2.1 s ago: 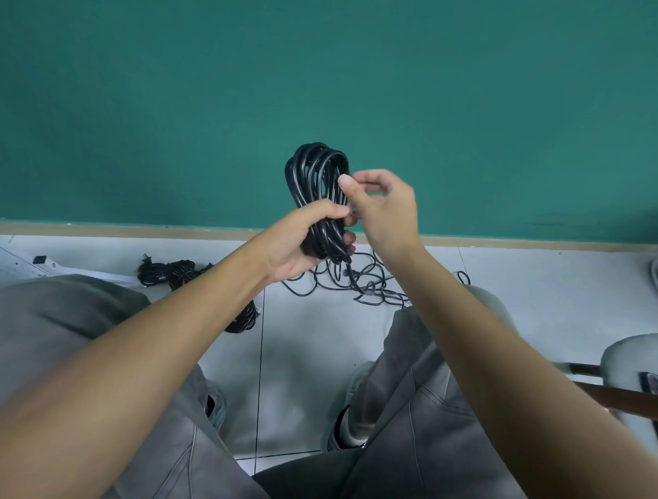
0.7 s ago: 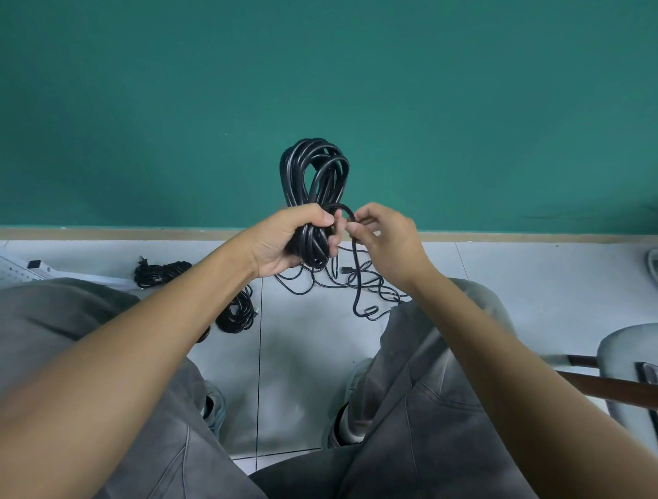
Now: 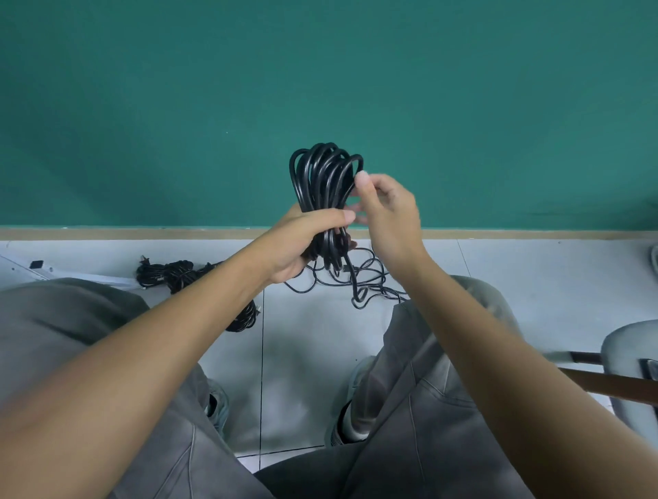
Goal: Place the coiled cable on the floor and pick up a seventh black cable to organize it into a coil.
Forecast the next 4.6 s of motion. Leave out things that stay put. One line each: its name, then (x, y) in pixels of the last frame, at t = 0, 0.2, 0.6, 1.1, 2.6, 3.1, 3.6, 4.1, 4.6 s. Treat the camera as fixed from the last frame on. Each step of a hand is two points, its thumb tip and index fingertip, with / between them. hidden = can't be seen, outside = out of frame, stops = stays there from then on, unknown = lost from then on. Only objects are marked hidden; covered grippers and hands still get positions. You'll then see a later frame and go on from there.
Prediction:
black power cable: (325, 203) (295, 178) (300, 193) (326, 210) (274, 170) (319, 195) (307, 187) (326, 209) (302, 179)
left hand: (356, 219)/(357, 213) (332, 186)/(319, 194) (330, 201)/(310, 204) (352, 234)/(349, 227) (305, 186)/(300, 191) (341, 204)/(347, 219) (334, 206)/(334, 215) (350, 230)/(357, 219) (332, 194)/(330, 202)
right hand: (360, 174)/(348, 191) (348, 220)/(310, 253) (340, 242)/(331, 241) (345, 220)/(353, 223) (314, 271)/(311, 274) (338, 209)/(360, 213) (340, 253)/(345, 250) (369, 180)/(369, 169) (338, 214)/(313, 239)

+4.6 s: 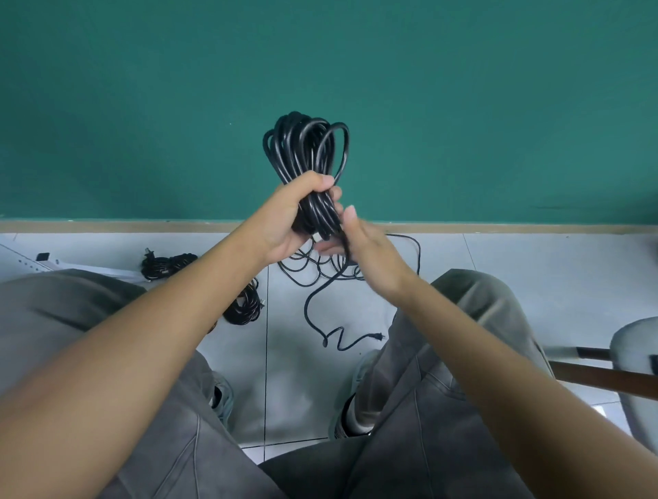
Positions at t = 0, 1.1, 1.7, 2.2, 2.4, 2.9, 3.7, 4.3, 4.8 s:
black power cable: (306, 170) (320, 182) (323, 192) (321, 182) (290, 155) (313, 185) (328, 187) (369, 242) (384, 272)
left hand: (337, 185)/(335, 194) (338, 196)/(351, 207) (344, 213)/(361, 208) (345, 200)/(359, 204) (315, 167)/(315, 175) (342, 202)/(340, 210) (350, 206)/(354, 216) (373, 279)/(366, 285) (375, 313)/(374, 312)
right hand: (343, 206)/(317, 231) (352, 219)/(362, 216) (380, 193)/(376, 187) (365, 168)/(347, 189) (339, 215)/(305, 245) (345, 217)/(343, 203) (374, 209)/(379, 221) (406, 224)/(389, 225) unknown

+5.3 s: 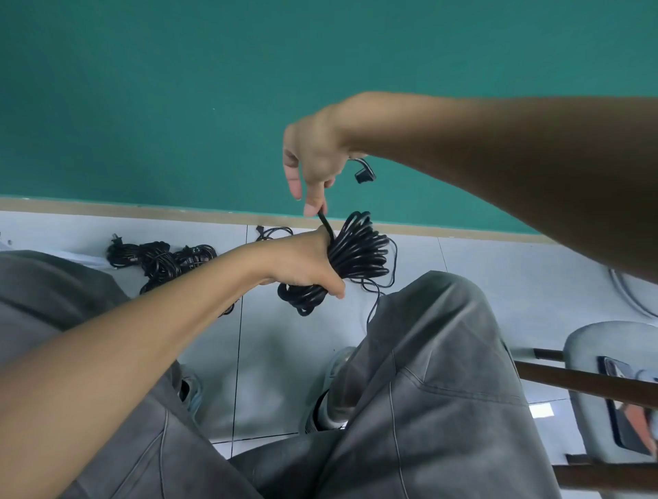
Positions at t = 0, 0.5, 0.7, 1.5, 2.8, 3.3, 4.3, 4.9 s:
black power cable: (344, 257) (313, 196) (325, 190) (346, 208) (340, 209) (348, 199) (351, 203) (353, 213)
left hand: (342, 293)/(336, 266) (335, 223)/(324, 213) (345, 217)/(338, 200) (367, 254)/(358, 247) (375, 221)/(365, 220) (342, 162)/(375, 182) (354, 177)/(359, 174) (359, 188)/(356, 188)
right hand: (306, 210)/(304, 195) (341, 178)/(352, 175) (358, 201)/(365, 196) (383, 234)/(390, 236) (370, 180)/(363, 173) (397, 170)/(398, 155) (416, 172)/(429, 153) (405, 188)/(420, 171)

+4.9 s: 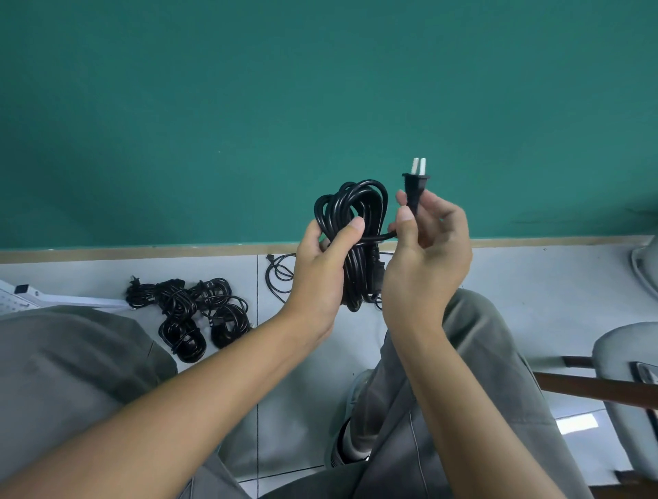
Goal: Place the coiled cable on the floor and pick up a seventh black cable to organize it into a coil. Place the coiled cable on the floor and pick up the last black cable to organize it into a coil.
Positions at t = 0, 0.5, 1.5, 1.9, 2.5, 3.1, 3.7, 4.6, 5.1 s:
black power cable: (358, 243) (357, 250) (362, 257) (364, 260) (337, 270) (333, 271) (320, 281) (280, 339) (278, 343)
black power cable: (282, 274) (282, 274) (282, 274) (282, 274) (282, 274) (282, 274) (282, 274) (282, 274) (281, 239)
left hand: (361, 219)/(358, 218) (357, 228)/(350, 225) (354, 243)/(360, 227) (358, 241)/(355, 230) (332, 269)/(319, 258) (327, 254)/(315, 250) (301, 247)/(291, 246) (265, 323)/(259, 323) (268, 311)/(259, 312)
right hand: (406, 215)/(418, 199) (398, 223)/(388, 208) (385, 238)/(385, 242) (390, 242)/(377, 246) (336, 249)/(331, 242) (327, 242)/(329, 251) (315, 249)/(313, 259) (291, 280)/(291, 267) (277, 289)/(280, 280)

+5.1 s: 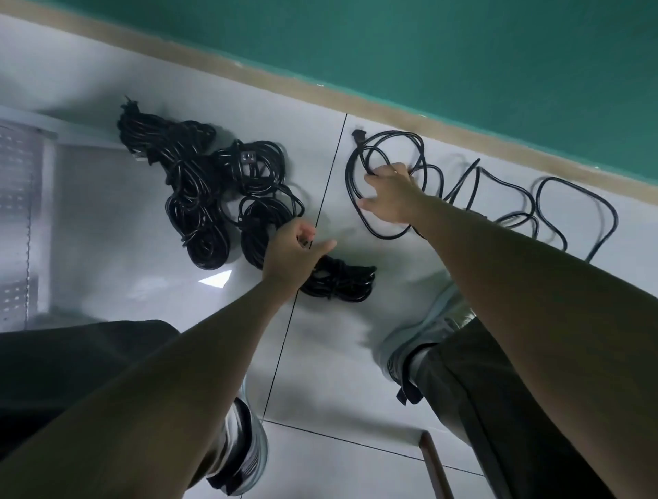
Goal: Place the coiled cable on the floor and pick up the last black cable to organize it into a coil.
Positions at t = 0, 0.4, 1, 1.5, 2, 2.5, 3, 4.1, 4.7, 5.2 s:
black power cable: (442, 193) (528, 281) hidden hidden hidden hidden hidden hidden hidden hidden
left hand: (331, 243)/(316, 235) (346, 177)/(336, 184) unknown
right hand: (358, 199)/(369, 179) (385, 132)/(387, 138) unknown

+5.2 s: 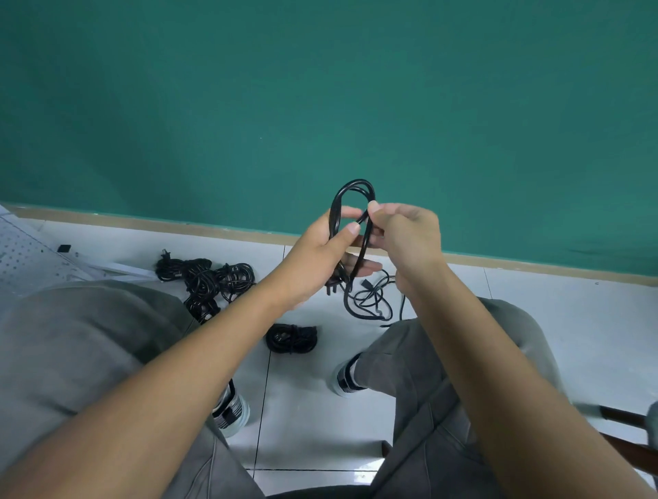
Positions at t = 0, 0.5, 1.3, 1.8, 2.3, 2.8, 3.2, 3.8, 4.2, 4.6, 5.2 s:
black power cable: (351, 231) (360, 243) (361, 240) (318, 220) (328, 237) (353, 244) (344, 242) (348, 245) (359, 254) (362, 266) (368, 279)
left hand: (356, 225)/(366, 219) (372, 237)/(384, 253) (383, 242)/(382, 253) (313, 178)/(334, 214) (331, 200)/(338, 232) (377, 264)/(369, 256) (369, 236)/(356, 254) (371, 253)/(369, 254) (384, 266)/(388, 265) (395, 278)/(389, 293) (408, 291)/(392, 298)
right hand: (373, 206)/(369, 213) (371, 209)/(355, 194) (390, 161)/(345, 188) (363, 234)/(308, 266) (369, 271)/(353, 268) (367, 241)/(381, 241) (386, 276)/(385, 283) (400, 226)/(399, 231) (391, 233)/(390, 237) (380, 215)/(363, 211) (381, 200)/(368, 232)

